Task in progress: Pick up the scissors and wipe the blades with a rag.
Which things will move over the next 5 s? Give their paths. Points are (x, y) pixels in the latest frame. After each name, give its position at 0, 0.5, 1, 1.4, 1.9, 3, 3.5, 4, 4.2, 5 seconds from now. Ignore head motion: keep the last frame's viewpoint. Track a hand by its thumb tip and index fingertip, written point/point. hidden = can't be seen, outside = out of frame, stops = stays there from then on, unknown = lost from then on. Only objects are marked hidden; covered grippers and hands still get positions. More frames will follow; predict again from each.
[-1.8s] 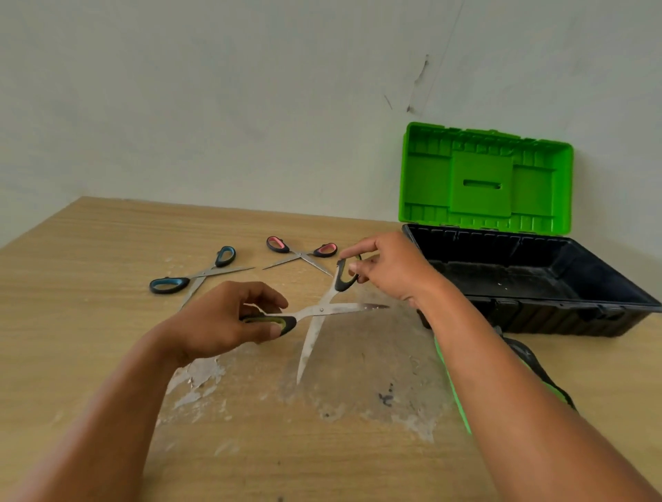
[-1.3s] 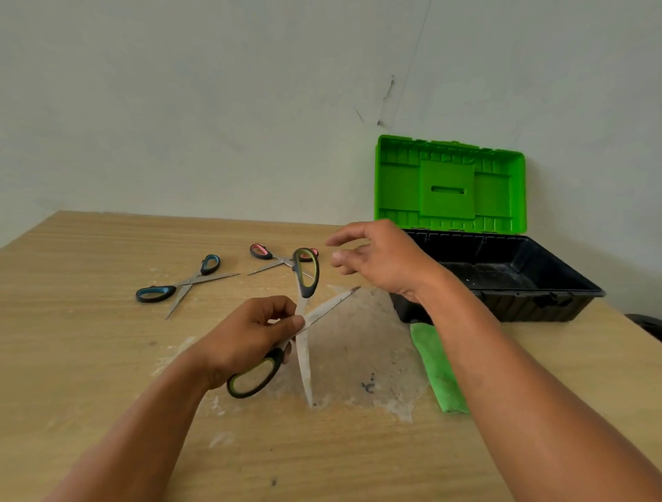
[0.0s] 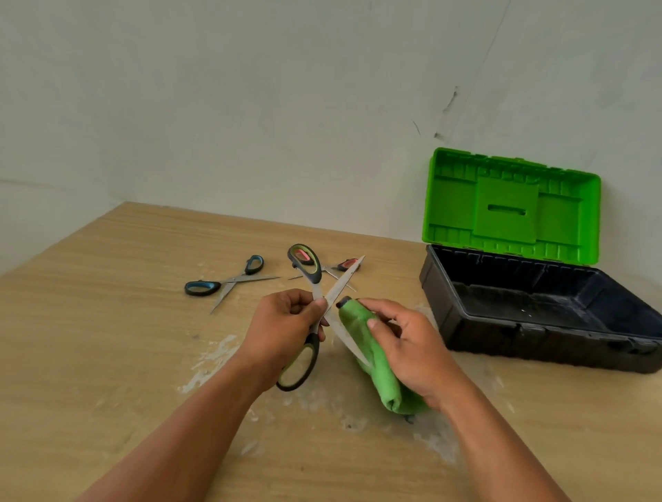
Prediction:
large scissors with black and green handles: (324, 306) (332, 311) (326, 309) (320, 305) (304, 300) (336, 325) (338, 317) (326, 311) (325, 310) (313, 297)
green rag with black edging: (379, 357) (346, 364) (357, 377) (361, 381) (378, 362) (345, 364) (346, 357) (358, 367) (351, 379) (364, 353)
left hand: (322, 300)/(326, 311) (331, 305)/(329, 319) (329, 300)/(326, 309) (320, 295)/(323, 304) (304, 290)/(307, 302) (336, 314)/(330, 327) (334, 307)/(333, 318) (324, 303)/(327, 314) (321, 297)/(325, 308) (310, 287)/(314, 297)
right hand: (369, 320)/(351, 300) (353, 324)/(339, 322) (344, 342)/(344, 329) (345, 352)/(344, 339) (385, 334)/(380, 325) (350, 348)/(340, 337) (351, 333)/(344, 319) (351, 358)/(343, 346) (347, 349)/(341, 337) (375, 331)/(368, 316)

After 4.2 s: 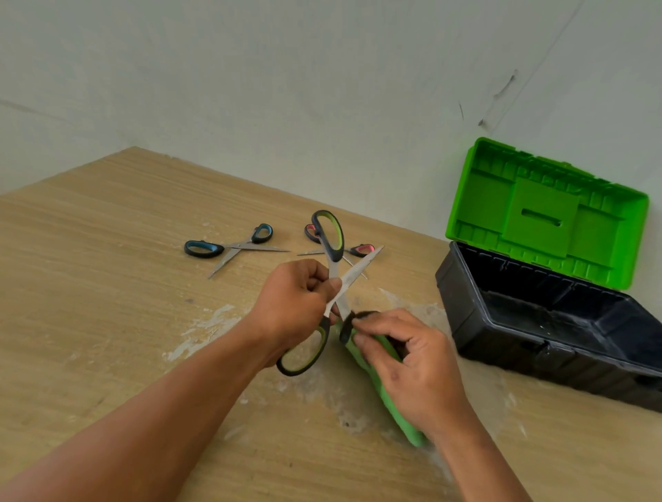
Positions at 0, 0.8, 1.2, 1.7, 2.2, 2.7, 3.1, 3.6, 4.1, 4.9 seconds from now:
large scissors with black and green handles: (336, 293) (326, 277) (341, 283) (356, 300) (336, 283) (333, 290) (341, 296) (337, 296) (331, 288) (362, 321)
green rag with black edging: (381, 381) (401, 358) (382, 379) (394, 380) (383, 383) (374, 350) (380, 349) (381, 372) (389, 376) (386, 365)
left hand: (334, 278)/(336, 291) (325, 265)/(327, 277) (341, 274)/(342, 286) (359, 292)/(359, 302) (338, 273)/(339, 284) (332, 274)/(328, 289) (339, 285)/(336, 302) (339, 283)/(337, 297) (332, 277)/(332, 289) (362, 311)/(350, 326)
right hand: (356, 339)/(351, 325) (390, 325)/(387, 307) (365, 335)/(363, 322) (371, 321)/(372, 309) (360, 351)/(361, 347) (349, 329)/(349, 327) (352, 328)/(349, 323) (355, 334)/(354, 321) (362, 365)/(361, 352) (368, 319)/(379, 323)

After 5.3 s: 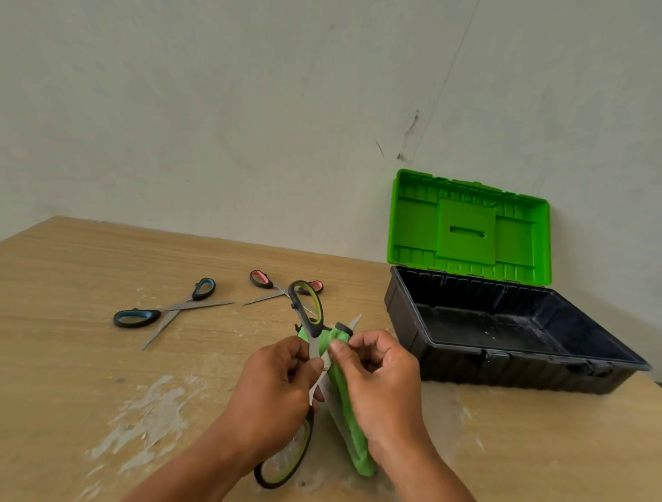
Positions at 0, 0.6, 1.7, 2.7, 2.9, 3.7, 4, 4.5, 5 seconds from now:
large scissors with black and green handles: (319, 370) (304, 355) (303, 363) (306, 364) (303, 364) (307, 365) (306, 369) (306, 366) (303, 364)
green rag with black edging: (346, 404) (360, 371) (339, 377) (354, 363) (344, 369) (345, 369) (345, 375) (356, 369) (341, 385)
left hand: (319, 359)/(312, 379) (301, 343)/(305, 358) (301, 347)/(293, 365) (302, 349)/(299, 369) (301, 349)/(301, 369) (302, 350)/(303, 371) (302, 353)/(296, 372) stops
right hand: (333, 342)/(342, 347) (375, 322)/(382, 323) (319, 364)/(312, 340) (362, 332)/(365, 317) (335, 336)/(334, 318) (340, 338)/(340, 318) (338, 340)/(337, 322) (369, 324)/(367, 313) (333, 339)/(331, 322)

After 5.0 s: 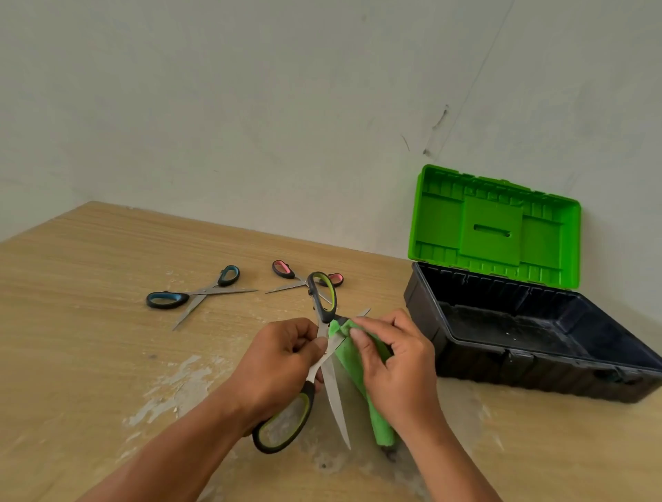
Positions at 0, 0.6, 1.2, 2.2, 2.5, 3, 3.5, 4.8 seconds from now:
large scissors with black and green handles: (326, 352) (319, 337) (326, 343) (323, 314) (315, 300) (324, 305) (341, 321) (328, 326)
green rag with black edging: (362, 375) (353, 377) (354, 371) (379, 360) (385, 357) (385, 358) (365, 393) (355, 396)
left hand: (322, 338)/(319, 360) (316, 321)/(320, 342) (321, 327)/(332, 346) (321, 320)/(330, 315) (311, 311)/(325, 298) (312, 330)/(327, 298) (324, 329)/(347, 308) (326, 332)/(342, 331)
right hand: (355, 329)/(354, 313) (338, 338)/(332, 321) (357, 331)/(351, 318) (394, 313)/(396, 302) (406, 310)/(405, 302) (400, 312)/(396, 306) (358, 332)/(357, 323) (340, 350)/(341, 328)

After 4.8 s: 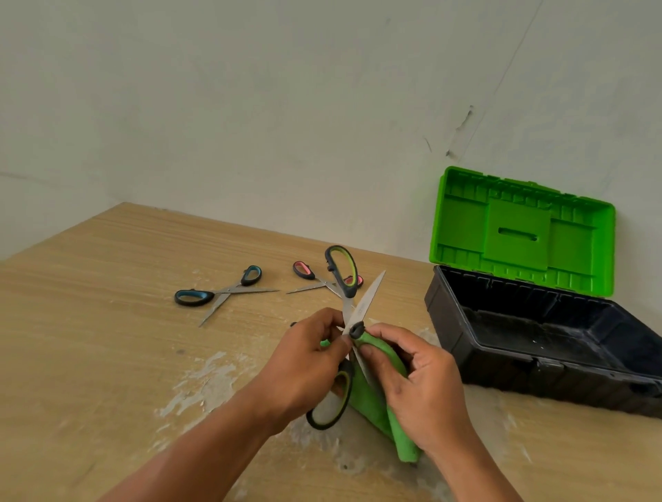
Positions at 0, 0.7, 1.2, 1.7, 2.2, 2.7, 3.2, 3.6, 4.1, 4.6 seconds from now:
large scissors with black and green handles: (350, 327) (347, 333) (340, 331) (333, 323) (340, 326) (360, 356) (358, 359) (357, 355) (363, 356) (365, 353)
green rag with black edging: (376, 398) (363, 393) (361, 398) (358, 396) (386, 377) (383, 363) (381, 378) (385, 391) (392, 359) (394, 358)
left hand: (348, 334)/(364, 333) (340, 336)/(354, 353) (332, 334)/(350, 344) (327, 327)/(343, 333) (333, 330)/(351, 327) (356, 372)/(380, 359) (349, 387)/(378, 361) (353, 393)/(381, 362) (355, 389)/(387, 365) (356, 385)/(385, 361)
right hand: (362, 352)/(362, 330) (364, 357)/(353, 339) (360, 379)/(350, 362) (357, 377)/(345, 367) (402, 342)/(397, 333) (367, 341)/(363, 332) (360, 356)/(352, 343) (355, 368)/(347, 361) (384, 339)/(381, 328) (398, 326)/(396, 312)

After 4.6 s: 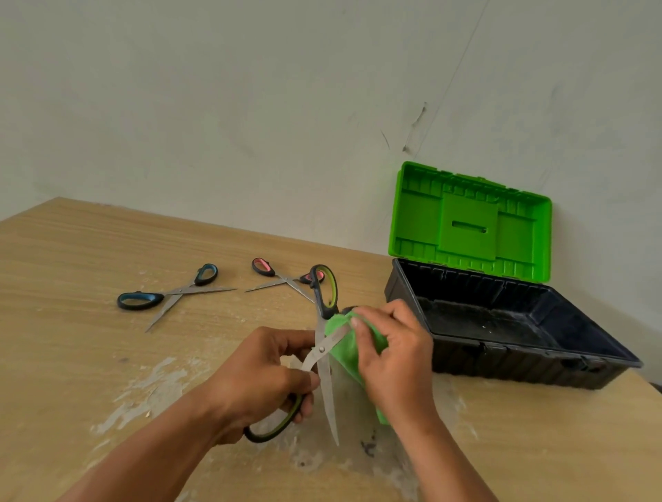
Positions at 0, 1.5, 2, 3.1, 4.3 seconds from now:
large scissors with black and green handles: (322, 349) (329, 355) (316, 346) (308, 340) (268, 293)
green rag with black edging: (352, 352) (365, 349) (344, 339) (337, 365) (458, 363)
left hand: (314, 381)/(342, 356) (318, 384)/(352, 358) (307, 374)/(339, 349) (305, 370)/(322, 342) (275, 318)/(281, 292)
right hand: (355, 320)/(353, 306) (383, 306)/(387, 311) (346, 317)/(346, 303) (319, 349)/(308, 337) (483, 307)/(488, 300)

